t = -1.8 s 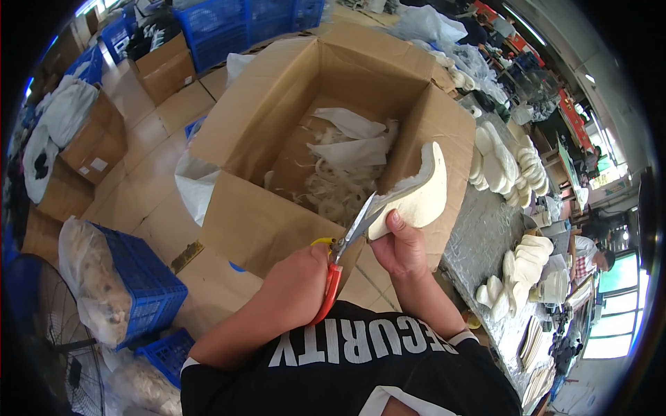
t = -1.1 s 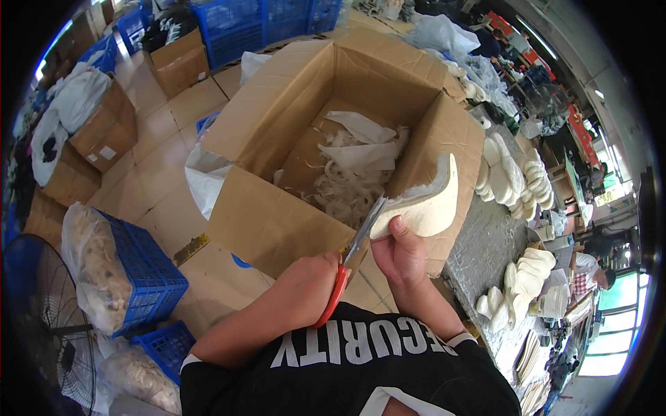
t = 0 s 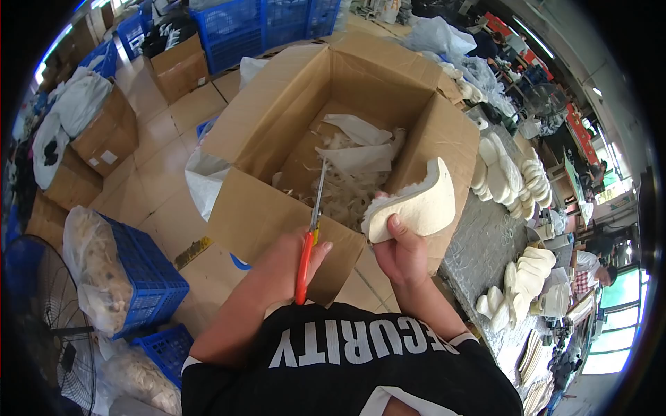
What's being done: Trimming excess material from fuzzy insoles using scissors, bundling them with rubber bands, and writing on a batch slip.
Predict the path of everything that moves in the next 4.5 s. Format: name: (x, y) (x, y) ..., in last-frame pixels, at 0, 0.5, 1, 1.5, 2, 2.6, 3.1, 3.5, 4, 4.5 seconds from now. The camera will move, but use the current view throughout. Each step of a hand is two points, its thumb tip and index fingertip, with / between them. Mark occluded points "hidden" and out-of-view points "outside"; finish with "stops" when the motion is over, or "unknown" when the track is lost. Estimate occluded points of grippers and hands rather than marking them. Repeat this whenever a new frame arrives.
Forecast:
red and yellow scissors: (312, 231) (336, 250) (332, 254) (332, 255) (321, 244) (331, 199) (335, 198) (367, 182) (424, 269) (426, 277)
cream fuzzy insole: (419, 206) (422, 206) (420, 205) (420, 204) (414, 197) (400, 192) (401, 195) (451, 225) (485, 247) (489, 256)
left hand: (331, 251)/(320, 256) (329, 262)/(315, 256) (315, 269)/(311, 260) (316, 273)/(311, 266) (337, 255)/(331, 261) (358, 212)/(351, 209) (364, 225)/(351, 208) (395, 203)/(385, 196) (421, 282)/(407, 268) (423, 290)/(411, 279)
right hand: (394, 220)/(396, 191) (390, 226)/(390, 196) (385, 233)/(382, 201) (382, 230)/(384, 200) (376, 226)/(382, 194) (392, 213)/(374, 204) (393, 218)/(382, 198) (427, 235)/(425, 209) (476, 245)/(475, 225) (475, 253)/(476, 230)

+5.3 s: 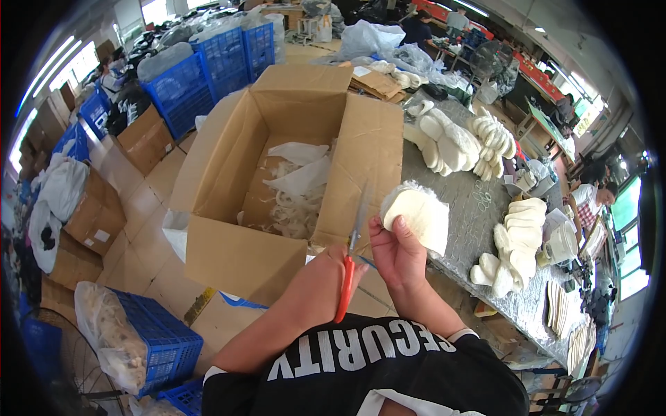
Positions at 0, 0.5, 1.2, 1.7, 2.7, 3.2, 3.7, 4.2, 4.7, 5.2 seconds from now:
red and yellow scissors: (350, 260) (326, 256) (310, 267) (313, 265) (309, 281) (301, 282) (287, 278) (263, 257) (270, 197) (345, 244)
cream fuzzy insole: (418, 215) (405, 220) (405, 222) (402, 223) (404, 224) (396, 225) (383, 220) (370, 215) (375, 210) (483, 207)
left hand: (360, 268)/(350, 262) (339, 267)/(324, 262) (314, 290)/(302, 273) (312, 286)/(302, 277) (317, 300)/(303, 293) (309, 298)/(296, 293) (297, 297)/(283, 292) (283, 283)/(274, 281) (288, 230)/(283, 226) (331, 275)/(315, 261)
right hand: (400, 221)/(404, 199) (379, 233)/(380, 203) (372, 242)/(369, 209) (366, 248)/(362, 213) (358, 257)/(358, 219) (347, 258)/(348, 225) (333, 258)/(333, 223) (315, 247)/(313, 216) (346, 235)/(345, 203) (419, 294)/(421, 292)

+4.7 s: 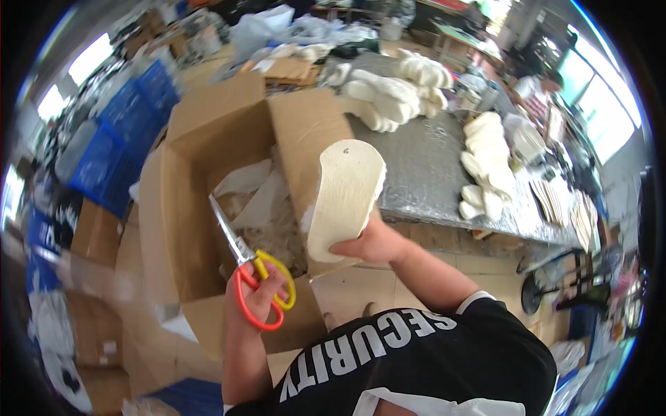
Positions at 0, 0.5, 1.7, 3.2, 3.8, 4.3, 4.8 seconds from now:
red and yellow scissors: (250, 268) (325, 275) (464, 116) (474, 114) stops
cream fuzzy insole: (344, 198) (442, 140) stops
stack of cream fuzzy insoles: hidden hidden (485, 211) (500, 223) (489, 238) (493, 235) (486, 245)
cream fuzzy insole: hidden (474, 173) (474, 173) (474, 173) (467, 184) (525, 199) hidden
cream fuzzy insole: hidden hidden (508, 187) (508, 187) (508, 187) (508, 187) (479, 204)
left hand: (280, 276)/(272, 273) (345, 296)/(321, 289) (467, 107)/(468, 113) (510, 203)/(509, 202) (456, 177)/(450, 181) (511, 206)/(516, 199) (473, 198)/(478, 195)
right hand: (336, 249)/(320, 217) (421, 252)/(421, 248) (485, 263)/(484, 263) (507, 231)/(498, 222) (508, 232)/(499, 229) (512, 229)/(500, 224) (507, 240)/(497, 237)

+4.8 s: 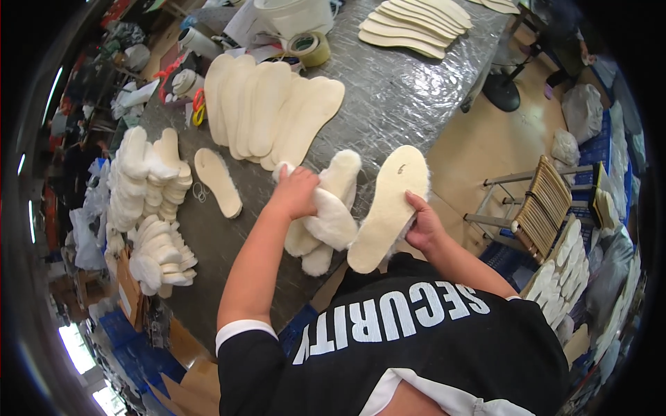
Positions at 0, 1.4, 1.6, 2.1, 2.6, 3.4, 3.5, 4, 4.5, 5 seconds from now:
stack of cream fuzzy insoles: (389, 208) (382, 180) (364, 186) (399, 194) (363, 205) (340, 210) (339, 209) (326, 205) (308, 223) (309, 250)
cream fuzzy insole: (335, 182) (334, 171) (356, 183) hidden hidden hidden hidden hidden hidden hidden
cream fuzzy insole: hidden hidden (323, 207) (333, 199) (283, 208) hidden hidden hidden hidden hidden
left hand: (311, 207)/(313, 189) (318, 200)/(319, 193) (348, 207)/(350, 205) (344, 230)/(333, 224) (284, 223)/(281, 195) (248, 190)/(225, 186) (239, 196)/(222, 189) (296, 228)/(288, 203) (314, 266)/(278, 227) (314, 289)/(286, 251)
right hand: (405, 192)/(392, 191) (378, 189)/(377, 177) (394, 184)/(375, 177) (417, 181)/(408, 171) (379, 190)/(376, 175) (345, 192)/(359, 179) (341, 193)/(358, 179) (324, 196)/(341, 191) (321, 243)/(323, 243) (312, 204)/(304, 177)

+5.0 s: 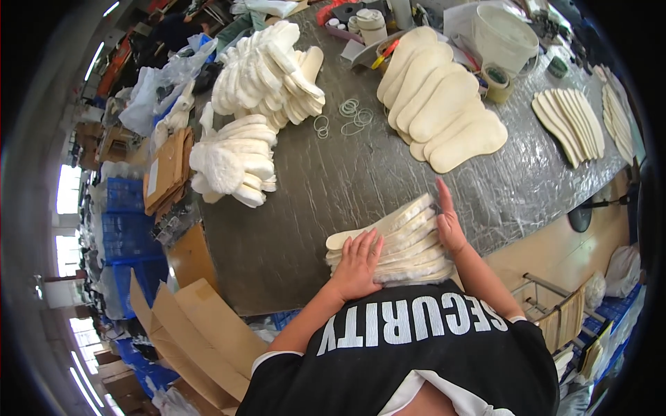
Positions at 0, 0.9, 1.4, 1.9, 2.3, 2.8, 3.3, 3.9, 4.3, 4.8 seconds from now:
stack of cream fuzzy insoles: (393, 248) (389, 247) (385, 248) (382, 248) (383, 246) (382, 237) (388, 240) (382, 237) (375, 234) (379, 238)
left hand: (378, 285)/(380, 238) (361, 249)/(351, 213) (283, 236)/(307, 229) (290, 252)/(312, 235) (332, 246)/(322, 229) (367, 278)/(374, 230) (370, 273)/(367, 230) (369, 268)/(360, 220) (373, 259)/(364, 218) (329, 228)/(319, 209)
right hand: (435, 213)/(437, 185) (414, 279)/(418, 234) (432, 228)/(424, 184) (434, 245)/(419, 207) (428, 244)/(420, 205) (417, 285)/(416, 224) (421, 234)/(421, 185) (419, 279)/(420, 214) (391, 259)/(359, 225) (397, 237)/(374, 209)

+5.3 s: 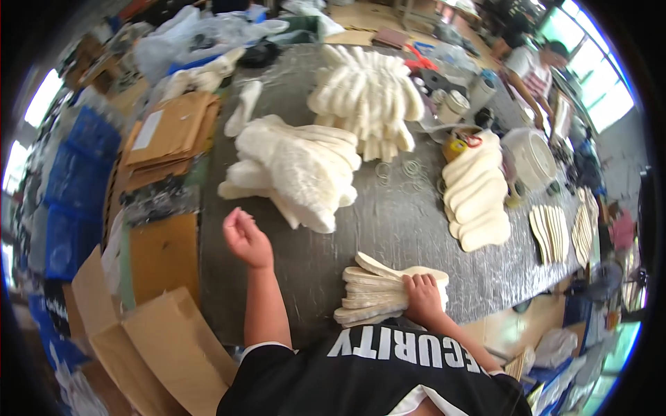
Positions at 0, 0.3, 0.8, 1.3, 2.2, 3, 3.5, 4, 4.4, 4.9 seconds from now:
stack of cream fuzzy insoles: (390, 291) (388, 294) (392, 290) (387, 297) (388, 305) (392, 310) (398, 306) (401, 307) (402, 307) (407, 305)
pale green rubber band: (384, 171) (384, 171) (378, 191) (390, 236) (382, 280) (398, 291) (365, 289) hidden hidden hidden
pale green rubber band: hidden hidden (373, 190) (380, 242) (381, 232) (381, 232) (381, 232) (373, 229) (399, 281) (377, 284)
left hand: (248, 217)/(244, 211) (395, 201)/(394, 200) (370, 187)/(366, 189) (378, 246)/(378, 241) (364, 278)/(366, 282) (377, 307)/(390, 289) (336, 275)/(334, 281) (372, 226)/(369, 218) (393, 285)/(391, 285) (360, 276)/(353, 284)
right hand: (407, 302)/(406, 280) (404, 302)/(402, 284) (396, 294)/(395, 282) (388, 302)/(387, 292) (397, 311)/(394, 300) (400, 316)/(394, 303) (412, 313)/(403, 294) (410, 309)/(403, 290) (409, 309)/(402, 295) (420, 309)/(419, 288)

